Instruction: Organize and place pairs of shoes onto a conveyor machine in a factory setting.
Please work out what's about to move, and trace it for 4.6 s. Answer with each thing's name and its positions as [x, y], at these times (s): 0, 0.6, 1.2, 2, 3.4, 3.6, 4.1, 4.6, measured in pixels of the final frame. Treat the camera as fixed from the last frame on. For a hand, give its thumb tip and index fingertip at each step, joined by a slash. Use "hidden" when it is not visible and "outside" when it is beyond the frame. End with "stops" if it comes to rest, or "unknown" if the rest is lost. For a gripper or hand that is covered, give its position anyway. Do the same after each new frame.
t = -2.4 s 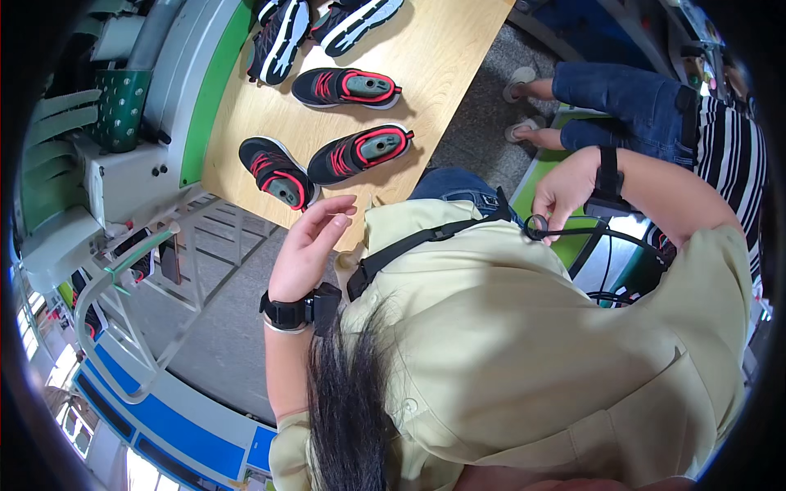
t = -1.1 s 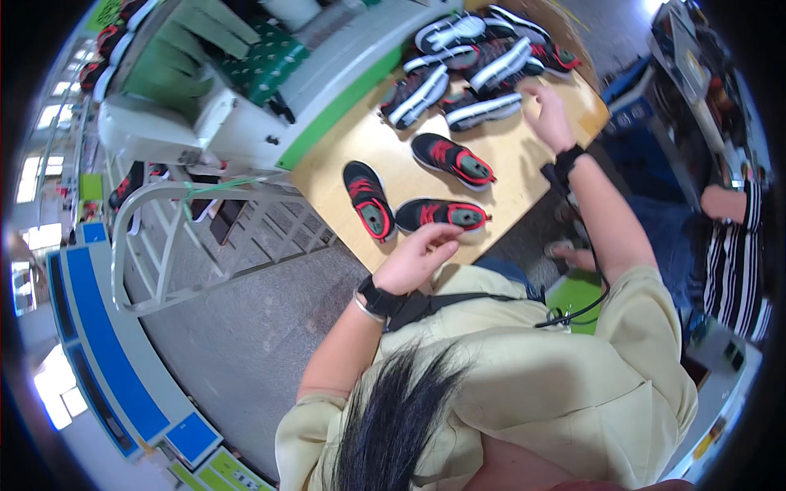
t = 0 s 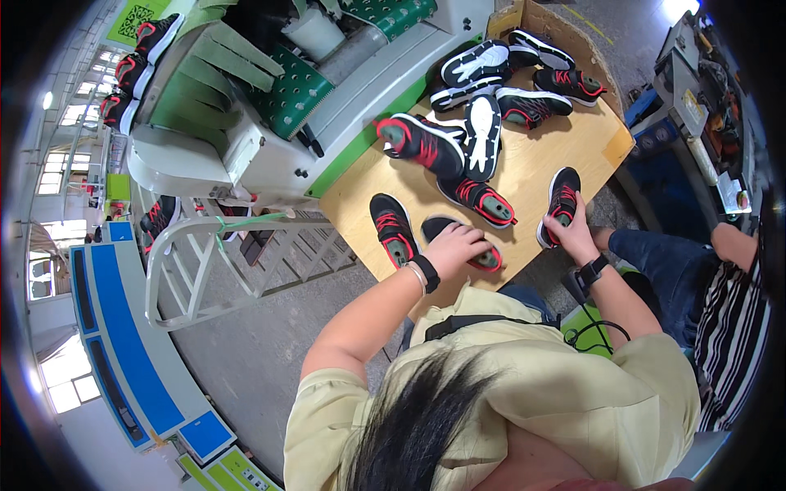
black sneaker with red laces: [561, 206] [521, 182] outside hidden hidden hidden hidden hidden
black sneaker with red laces: [481, 135] [471, 104] [233, 69] [269, 58] [269, 58] [269, 58] [269, 58] hidden
black sneaker with red laces: [532, 107] [532, 107] [535, 130] [538, 167] [531, 172] [531, 172] [492, 155] [277, 63]
black sneaker with red laces: hidden hidden hidden hidden [556, 187] [560, 199] [565, 187] outside
left hand: [469, 260]/[491, 240] [495, 156]/[458, 121] [285, 113]/[306, 95] [394, 224]/[404, 218] [483, 207]/[493, 197] [477, 173]/[476, 162] [479, 171]/[455, 129] [271, 57]/[241, 71]
right hand: [550, 216]/[575, 188] [520, 213]/[539, 175] [404, 14]/outside [560, 176]/[547, 148] [536, 210]/[564, 188] [533, 225]/[572, 198] [558, 212]/[583, 182] [399, 10]/outside

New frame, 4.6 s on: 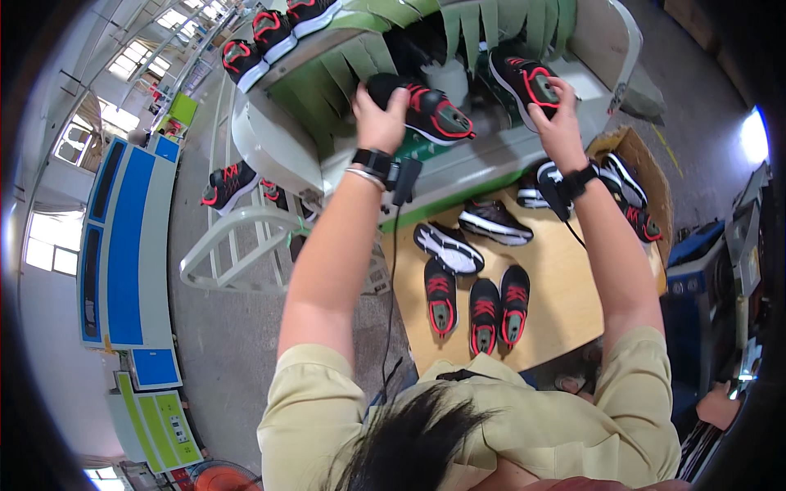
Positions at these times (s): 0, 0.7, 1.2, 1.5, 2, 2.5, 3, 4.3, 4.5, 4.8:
black sneaker with red laces: [515, 304] [515, 304] [515, 298] [527, 300] [513, 88] [504, 86] hidden hidden hidden hidden
black sneaker with red laces: [448, 248] [448, 248] [448, 248] [448, 248] [448, 248] [448, 248] [455, 248] [447, 257] [459, 261] [466, 281]
black sneaker with red laces: [495, 222] [505, 224] [421, 240] [399, 146] [413, 119] [401, 115] stops
black sneaker with red laces: [421, 108] [405, 89] [405, 89] [405, 89] [405, 89] hidden hidden hidden hidden hidden
black sneaker with red laces: [526, 83] [485, 89] [485, 89] [485, 89] hidden hidden hidden hidden hidden hidden
black sneaker with red laces: hidden hidden [560, 245] [560, 245] [560, 245] [548, 247] [573, 297] [513, 312] [516, 310] [526, 308]
left hand: [412, 94]/[375, 87] [450, 207]/[435, 182] [426, 233]/[408, 204] [421, 151]/[384, 132] [444, 127]/[385, 112] [463, 177]/[405, 141] [436, 250]/[423, 224] [423, 241]/[405, 233] [442, 252]/[424, 243] [463, 291]/[462, 262]
right hand: [535, 110]/[550, 84] [520, 251]/[526, 217] [504, 327]/[528, 288] [531, 315]/[548, 284] [526, 100]/[536, 76] [558, 266]/[563, 224] [577, 314]/[571, 287] [511, 330]/[533, 293] [508, 344]/[532, 302] [530, 332]/[542, 303]

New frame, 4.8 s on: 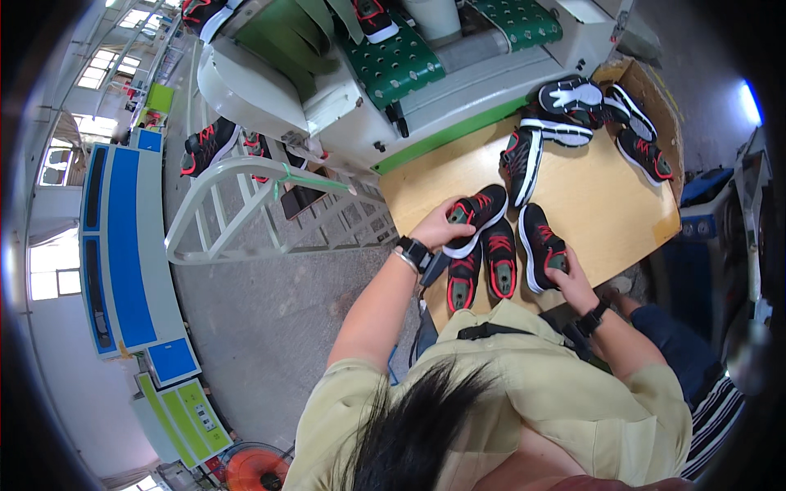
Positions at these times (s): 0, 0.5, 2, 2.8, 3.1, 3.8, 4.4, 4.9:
black sneaker with red laces: [476, 218] [377, 35] [369, 31] [369, 31] [369, 31] hidden hidden hidden
black sneaker with red laces: [542, 245] [506, 3] hidden hidden hidden hidden hidden hidden
black sneaker with red laces: [521, 163] [521, 163] [531, 251] stops
black sneaker with red laces: hidden hidden [632, 173] [588, 183] [575, 217] stops
black sneaker with red laces: [642, 155] [642, 155] [642, 155] [642, 155] [642, 155] [606, 222] [594, 250] [596, 248]
black sneaker with red laces: [570, 96] [570, 96] [570, 96] [570, 96] [570, 96] [570, 96] [541, 110] [422, 204]
left hand: [473, 230]/[468, 200] [411, 49]/[356, 32] [499, 279]/[490, 243] [500, 277]/[492, 241] unknown
right hand: [548, 271]/[557, 240] [528, 17]/outside [511, 252]/[513, 223] [605, 207]/[607, 176] [605, 189]/[601, 172] [615, 223]/[626, 217] [544, 144]/[535, 108] [603, 246]/[629, 233]

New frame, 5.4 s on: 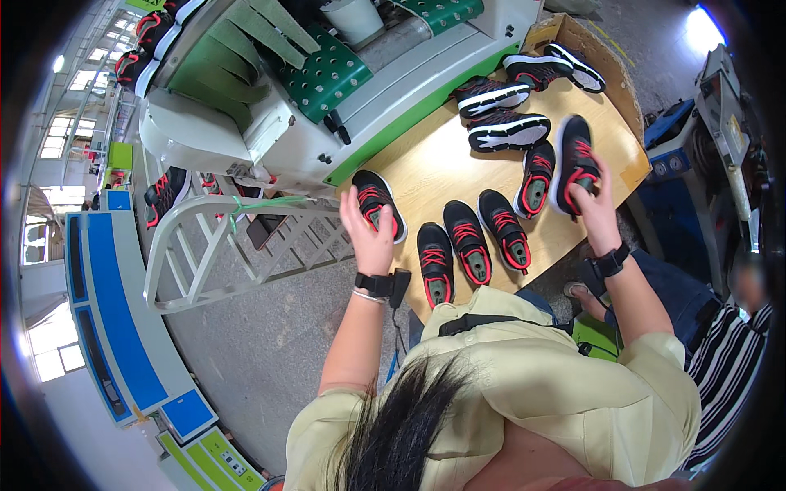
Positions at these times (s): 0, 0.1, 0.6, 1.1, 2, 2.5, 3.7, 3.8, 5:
black sneaker with red laces: [536, 178] [536, 178] [536, 178] [538, 178] outside hidden hidden hidden hidden
black sneaker with red laces: [574, 163] [524, 153] [402, 171] [404, 182] stops
black sneaker with red laces: [491, 96] [491, 96] [491, 96] [491, 96] [491, 96] [491, 96] [491, 96] [491, 96] [449, 146]
black sneaker with red laces: [508, 131] [508, 131] [486, 131] [320, 63] [286, 55] [286, 55] hidden hidden hidden
black sneaker with red laces: hidden hidden hidden hidden hidden [515, 122] [510, 152] [524, 153] [530, 214]
left hand: [390, 213]/[351, 189] [415, 200]/[372, 170] [427, 181]/[385, 153] [347, 73]/[294, 67] [415, 228]/[384, 199] [407, 230]/[386, 194] stops
right hand: [571, 186]/[588, 156] [529, 187]/[541, 143] [516, 146]/[510, 112] [523, 200]/[554, 168] [439, 87]/[423, 59] [484, 233]/[483, 222] [537, 125]/[535, 118] [549, 122]/[546, 117] [487, 131]/[460, 115]

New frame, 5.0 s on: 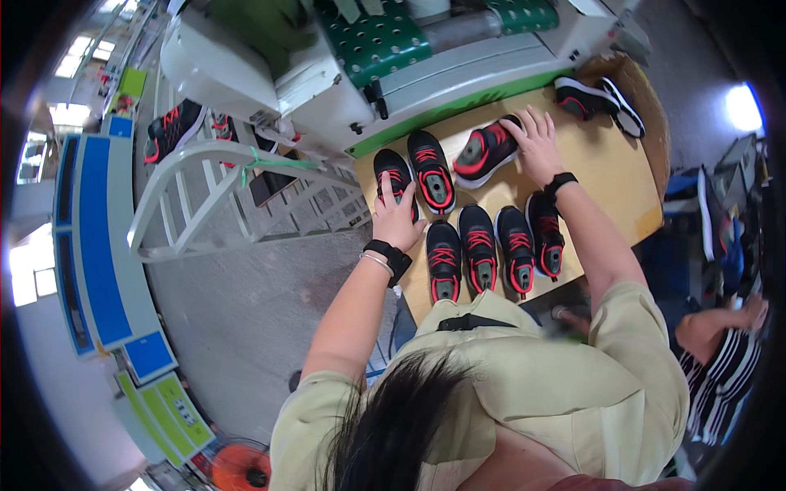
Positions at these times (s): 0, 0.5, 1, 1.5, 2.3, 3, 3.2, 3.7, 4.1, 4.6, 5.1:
black sneaker with red laces: [583, 98] [583, 98] [583, 98] [583, 98] [583, 98] [553, 142] [542, 188] [556, 221] [554, 240] stops
black sneaker with red laces: [547, 233] [547, 233] [547, 233] [547, 233] outside outside hidden hidden hidden hidden hidden
black sneaker with red laces: hidden [580, 113] [547, 163] [552, 203] [375, 1] [375, 1] [375, 1] [375, 1] [375, 1] hidden hidden
black sneaker with red laces: hidden hidden hidden hidden hidden hidden [549, 135] [549, 135] [549, 135] [521, 157] [509, 145]
left hand: [422, 225]/[413, 184] [422, 225]/[410, 186] [422, 224]/[410, 186] [524, 244]/[527, 169] [449, 147]/[438, 100] [439, 203]/[428, 172] [439, 194]/[431, 161] [440, 191]/[432, 159] [443, 194]/[433, 162] [448, 192]/[435, 159] [441, 199]/[429, 168]
right hand: [524, 144]/[504, 121] [554, 120]/[561, 101] [566, 181]/[574, 158] [571, 157]/[546, 169] [531, 10]/outside [545, 143]/[549, 131] [537, 210]/[555, 179] [559, 247]/[574, 214] [558, 150]/[570, 153] [514, 154]/[529, 135] [622, 129]/[639, 121]

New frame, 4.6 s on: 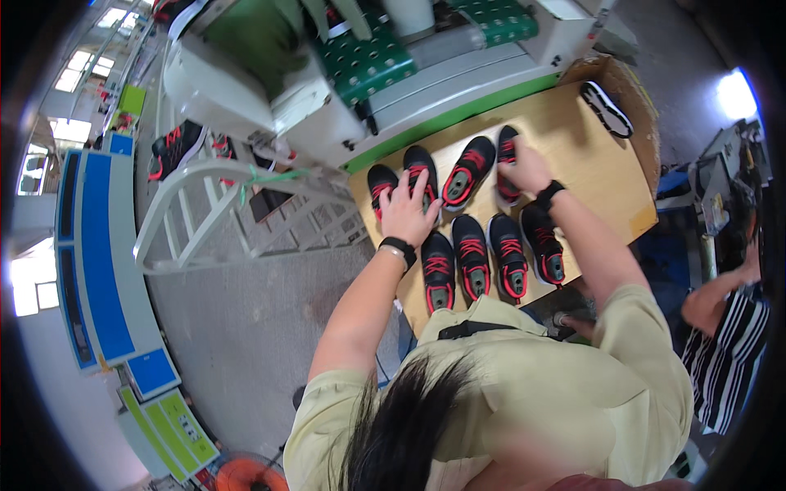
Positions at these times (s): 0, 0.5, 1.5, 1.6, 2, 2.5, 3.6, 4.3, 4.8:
black sneaker with red laces: [543, 243] [543, 243] [539, 242] [543, 239] [575, 146] outside outside outside hidden
black sneaker with red laces: [605, 109] [613, 109] [433, 122] [365, 37] [333, 20] [333, 20] [333, 20] [333, 20] hidden
black sneaker with red laces: [507, 163] [495, 152] [495, 152] [495, 152] [495, 152] [495, 152] [495, 152] [534, 47] outside
black sneaker with red laces: hidden hidden [601, 163] [601, 163] [601, 163] [601, 163] [451, 126] [366, 32] [366, 32]
left hand: [438, 202]/[423, 170] [431, 209]/[419, 180] [416, 129]/[384, 88] [392, 64]/[334, 30] [405, 103]/[371, 71] [433, 211]/[420, 178] [461, 156]/[409, 114] [406, 103]/[359, 77] [431, 211]/[412, 173]
right hand: [502, 161]/[515, 141] [609, 128]/[626, 118] [532, 262]/[547, 227] [537, 266]/[557, 232] [572, 172]/[596, 134] [476, 42]/[496, 16] [477, 217]/[486, 165] [543, 81]/[561, 50] [427, 128]/[443, 75]

